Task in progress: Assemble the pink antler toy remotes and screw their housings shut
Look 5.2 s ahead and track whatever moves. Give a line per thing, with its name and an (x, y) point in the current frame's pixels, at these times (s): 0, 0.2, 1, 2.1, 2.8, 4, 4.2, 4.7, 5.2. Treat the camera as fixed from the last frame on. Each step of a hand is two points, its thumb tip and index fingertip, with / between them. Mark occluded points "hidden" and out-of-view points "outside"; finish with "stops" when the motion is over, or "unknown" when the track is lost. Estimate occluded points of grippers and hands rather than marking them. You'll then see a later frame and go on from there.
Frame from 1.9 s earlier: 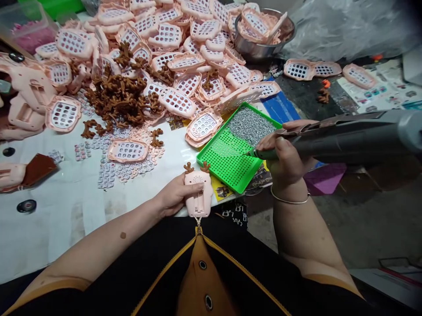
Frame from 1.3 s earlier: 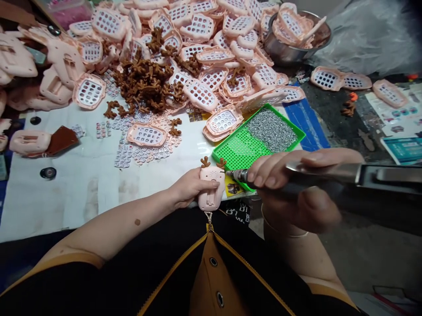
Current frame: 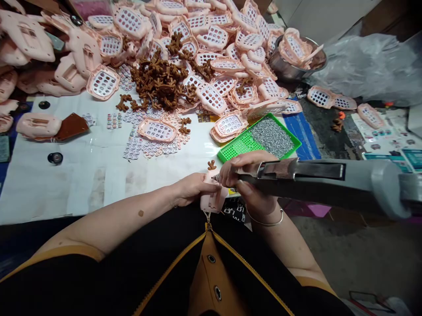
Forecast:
pink toy remote with brown antlers: (213, 190) (212, 190) (214, 190) (199, 177) (202, 176) (203, 173) (203, 172) (203, 172) (204, 167)
gray electric screwdriver: (320, 182) (319, 181) (324, 204) (339, 205) (330, 202) (334, 200) (336, 200) (332, 198) (336, 199)
left hand: (226, 189)/(224, 185) (227, 188)/(221, 188) (226, 187)/(221, 186) (201, 179)/(207, 159) (206, 187)/(206, 178) (200, 179)/(205, 170) (202, 179)/(205, 172) (203, 178)/(207, 172) (204, 174)/(210, 165)
right hand: (232, 185)/(232, 165) (233, 187)/(232, 167) (236, 199)/(242, 186) (342, 221)/(332, 193) (326, 215)/(318, 188) (310, 214)/(308, 186) (310, 211)/(307, 185) (305, 210)/(304, 185) (312, 211)/(306, 184)

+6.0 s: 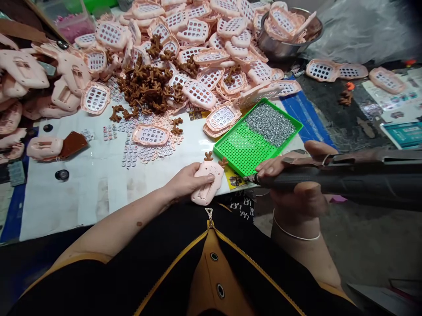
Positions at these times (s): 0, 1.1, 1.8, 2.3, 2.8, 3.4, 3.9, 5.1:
pink toy remote with brown antlers: (206, 183) (205, 176) (205, 170) (208, 174) (206, 176) (203, 182) (201, 167) (202, 162)
gray electric screwdriver: (349, 176) (343, 133) (323, 162) (315, 154) (310, 148) (361, 131) (332, 129) (326, 172)
left hand: (216, 177)/(211, 173) (211, 168)/(210, 163) (211, 163)/(208, 158) (214, 166)/(214, 163) (215, 171)/(215, 167) (206, 184)/(214, 179) (202, 163)/(205, 159) (206, 156)/(204, 152)
right hand: (301, 184)/(307, 148) (279, 132)/(281, 126) (275, 169)/(279, 142) unknown

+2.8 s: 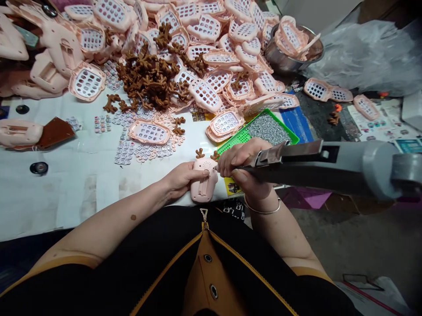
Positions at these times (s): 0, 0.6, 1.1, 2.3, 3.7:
pink toy remote with brown antlers: (204, 179) (201, 186) (198, 170) (200, 165) (202, 163)
gray electric screwdriver: (320, 168) (360, 155) (334, 148) (340, 195) hidden
left hand: (214, 175)/(213, 171) (205, 189)/(212, 183) (201, 166)/(203, 161) (205, 159)/(203, 154) (206, 155)/(204, 151)
right hand: (228, 176)/(236, 163) (291, 147)/(294, 136) (276, 141)/(278, 133) (274, 192)/(269, 176) unknown

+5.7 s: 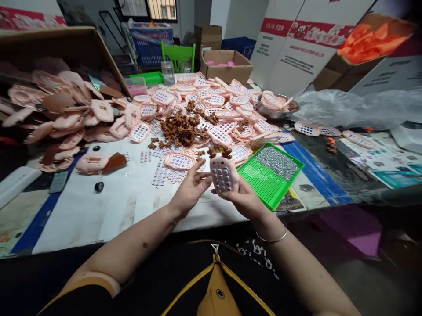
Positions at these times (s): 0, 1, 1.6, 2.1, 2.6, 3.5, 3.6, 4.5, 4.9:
left hand: (218, 179)/(214, 163) (181, 170)/(178, 171) (183, 174)/(179, 172) (181, 173)/(179, 171) (182, 173)/(180, 170) (182, 175)/(180, 169) (181, 174)/(180, 170) stops

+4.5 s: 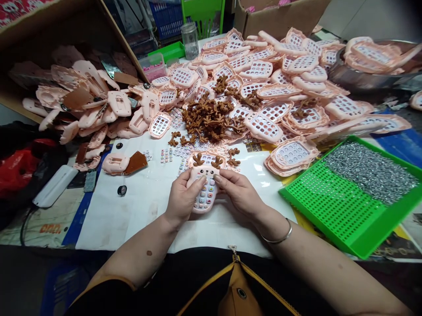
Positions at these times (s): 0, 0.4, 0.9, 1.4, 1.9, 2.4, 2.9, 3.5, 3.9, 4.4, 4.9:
left hand: (206, 177)/(205, 172) (206, 176)/(204, 172) (204, 173)/(202, 170) (207, 176)/(204, 172) (209, 177)/(204, 173) (201, 171)/(204, 176) (203, 174)/(204, 172) (212, 186)/(211, 168) (211, 186)/(212, 170) (208, 182)/(206, 167) (207, 183)/(207, 168)
right hand: (215, 177)/(213, 186) (215, 177)/(212, 184) (217, 173)/(213, 179) (212, 182)/(212, 178) (209, 188)/(209, 178) (211, 182)/(210, 178) (222, 179)/(215, 177) (223, 182)/(217, 183) (222, 185)/(222, 190) (221, 181)/(215, 181) (221, 185)/(218, 189)

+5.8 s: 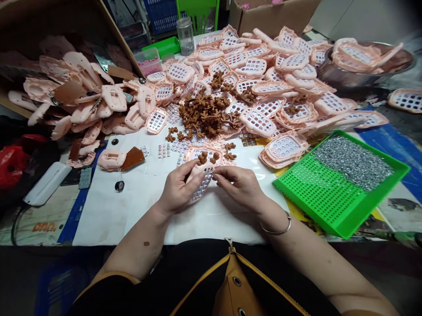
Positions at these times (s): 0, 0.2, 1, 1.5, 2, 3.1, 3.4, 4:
left hand: (203, 175)/(201, 159) (204, 178)/(204, 161) (208, 182)/(211, 165) (202, 176)/(201, 159) (206, 180)/(205, 163) (205, 180)/(205, 164) (205, 179)/(204, 163) (190, 161)/(196, 161)
right hand: (216, 175)/(210, 176) (216, 175)/(211, 176) (212, 175)/(217, 178) (212, 171)/(214, 174) (214, 174)/(212, 178) (215, 175)/(212, 178) (215, 175)/(213, 179) (209, 180)/(207, 163)

